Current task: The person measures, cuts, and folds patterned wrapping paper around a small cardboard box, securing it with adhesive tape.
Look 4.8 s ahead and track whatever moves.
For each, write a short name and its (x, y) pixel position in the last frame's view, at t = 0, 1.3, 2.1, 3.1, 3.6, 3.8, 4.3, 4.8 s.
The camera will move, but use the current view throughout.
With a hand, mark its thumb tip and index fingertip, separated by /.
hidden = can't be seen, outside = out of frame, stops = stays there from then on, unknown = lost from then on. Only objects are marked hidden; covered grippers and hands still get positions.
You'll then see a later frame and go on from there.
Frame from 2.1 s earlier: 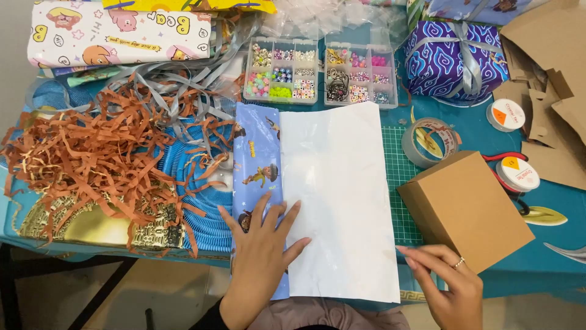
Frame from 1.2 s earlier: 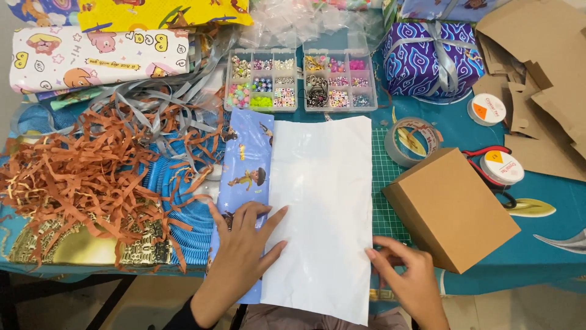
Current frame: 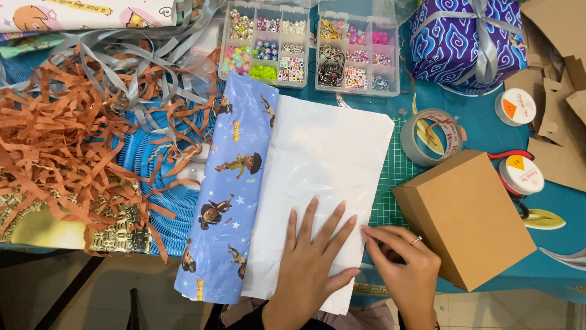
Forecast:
right hand: (367, 237)/(365, 228) (373, 237)/(364, 228) (376, 240)/(364, 233) (381, 237)/(375, 237) (363, 236)/(376, 247) (375, 231)/(381, 244) (364, 236)/(377, 251) (359, 237)/(378, 251)

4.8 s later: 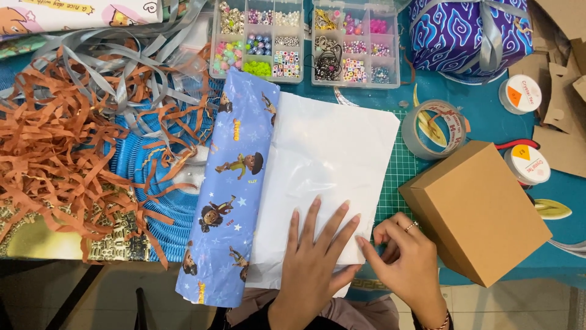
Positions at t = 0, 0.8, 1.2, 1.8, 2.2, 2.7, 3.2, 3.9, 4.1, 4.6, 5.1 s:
right hand: (361, 235)/(381, 249) (375, 231)/(382, 247) (365, 239)/(379, 250) (366, 240)/(381, 251) (378, 237)/(385, 248) (371, 236)/(365, 234) (375, 237)/(368, 233) (373, 230)/(368, 229) (375, 231)/(370, 229) (377, 232)/(373, 232) (374, 233)/(368, 231)

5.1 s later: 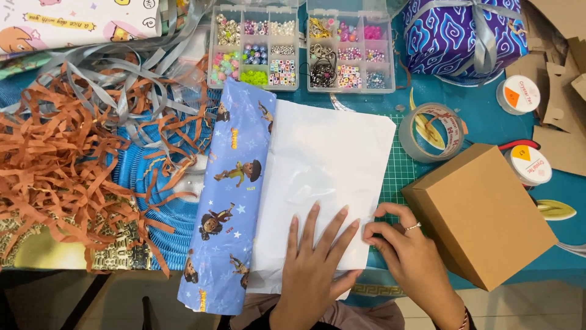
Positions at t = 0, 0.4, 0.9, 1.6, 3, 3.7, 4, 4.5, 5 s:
right hand: (373, 238)/(368, 236) (378, 238)/(371, 239) (374, 239)/(364, 234) (382, 235)/(378, 242) (397, 232)/(396, 238) (435, 242)/(426, 251) (382, 223)/(396, 212) (384, 221)/(400, 214) (400, 218)/(404, 211)

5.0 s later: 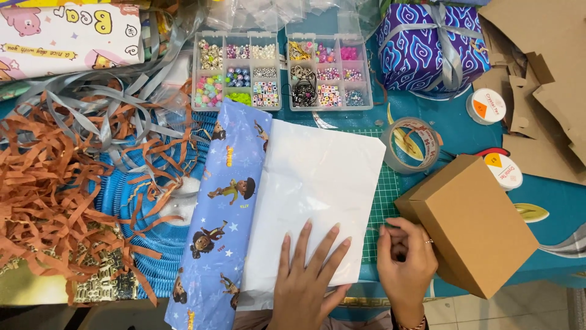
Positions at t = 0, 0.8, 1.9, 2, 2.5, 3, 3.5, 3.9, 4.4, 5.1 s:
blue cartoon-patterned wrapping paper with white back: (276, 216) (275, 217) (272, 237) (272, 238) (245, 234) (244, 229) (243, 227) (244, 225) (242, 224) (242, 219)
left hand: (352, 285)/(350, 238) (357, 287)/(351, 240) (344, 297)/(334, 249) (347, 302)/(339, 252) (302, 257)/(297, 273) (297, 256)/(292, 289) (292, 255)/(279, 285) (294, 254)/(283, 283) (292, 258)/(283, 289) (285, 254)/(293, 272)
right hand: (386, 229)/(389, 222) (381, 230)/(380, 226) (370, 262)/(374, 256) (368, 269)/(377, 262) (304, 304)/(308, 311) (299, 284)/(305, 275) (307, 287)/(304, 285) (308, 286)/(304, 288) (312, 264)/(331, 240) (309, 260)/(322, 258)

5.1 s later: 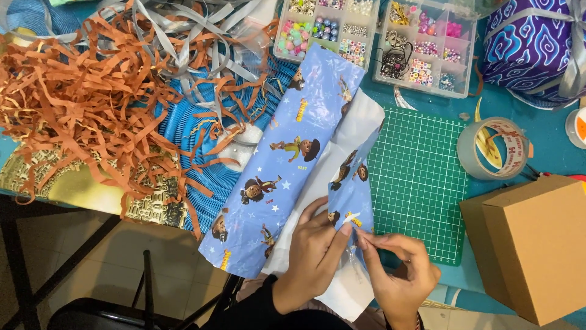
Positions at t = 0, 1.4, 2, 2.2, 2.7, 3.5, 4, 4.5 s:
right hand: (362, 238)/(379, 239) (361, 235)/(376, 243) (362, 233)/(380, 256) (364, 234)/(381, 258) (367, 230)/(386, 254) (362, 233)/(378, 259) (370, 239)/(376, 237) (363, 231)/(364, 227)

